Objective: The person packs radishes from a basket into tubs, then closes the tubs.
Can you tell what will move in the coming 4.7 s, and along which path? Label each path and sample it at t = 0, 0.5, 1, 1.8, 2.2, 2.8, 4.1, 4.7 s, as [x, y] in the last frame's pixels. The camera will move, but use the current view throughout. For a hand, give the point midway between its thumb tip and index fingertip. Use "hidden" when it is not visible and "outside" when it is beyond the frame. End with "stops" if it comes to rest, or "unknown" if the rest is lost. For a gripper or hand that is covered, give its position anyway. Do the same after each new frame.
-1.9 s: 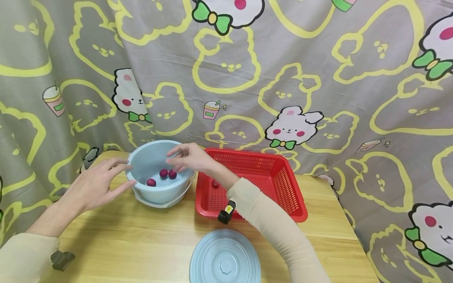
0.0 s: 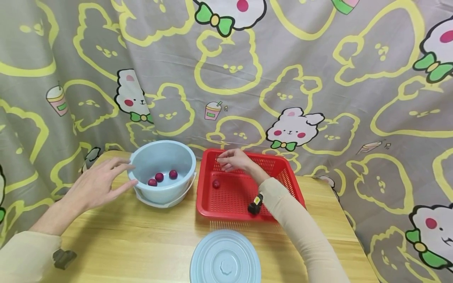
dark red radish: [216, 184] [216, 184] [216, 184] [216, 184] [215, 183] [216, 177] [218, 159] [208, 155]
right hand: [218, 160] [220, 170] [220, 175] [217, 183] [213, 186] [216, 181] [216, 162] [208, 158]

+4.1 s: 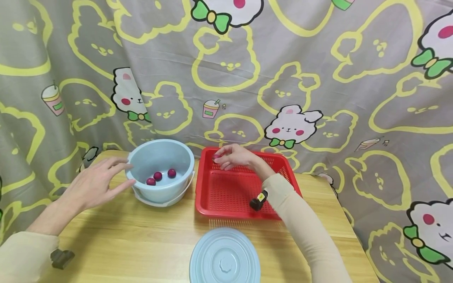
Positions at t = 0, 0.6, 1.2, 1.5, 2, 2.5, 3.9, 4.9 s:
dark red radish: [216, 157] [206, 154] [188, 154] [176, 156] [165, 160] [162, 163] [159, 182] [159, 182]
left hand: [131, 175] [131, 175] [131, 175] [131, 175] [131, 175] [131, 176] [146, 182] [189, 240]
right hand: [215, 160] [206, 157] [187, 156] [175, 157] [163, 162] [160, 165] [190, 169] [229, 226]

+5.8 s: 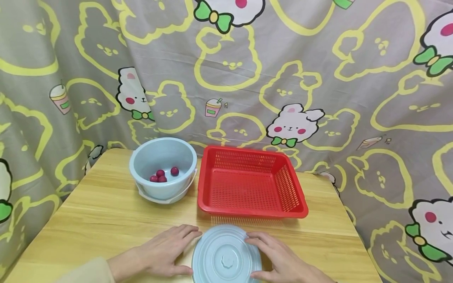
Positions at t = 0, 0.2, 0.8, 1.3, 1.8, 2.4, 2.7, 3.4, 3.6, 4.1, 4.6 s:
round light blue lid: [227, 259] [227, 259] [227, 259] [224, 258] [223, 261] [225, 261] [225, 259] [218, 236] [213, 225] [198, 201] [181, 176]
left hand: [199, 254] [200, 256] [202, 263] [203, 264] [202, 265] [200, 267] [199, 265] [187, 246] [181, 237] [163, 216] [142, 195]
right hand: [247, 261] [250, 263] [251, 269] [248, 269] [248, 275] [254, 280] [257, 279] [251, 249] [246, 238] [231, 211] [215, 187]

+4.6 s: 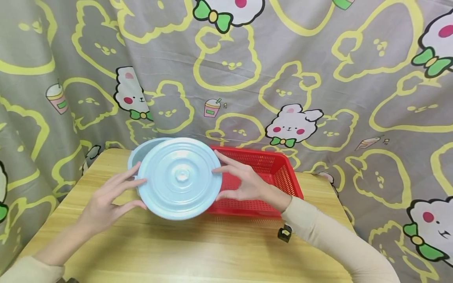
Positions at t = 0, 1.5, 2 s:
round light blue lid: [180, 177] [164, 161] [162, 159]
left hand: [141, 196] [129, 174] [128, 173]
right hand: [214, 187] [190, 170] [188, 167]

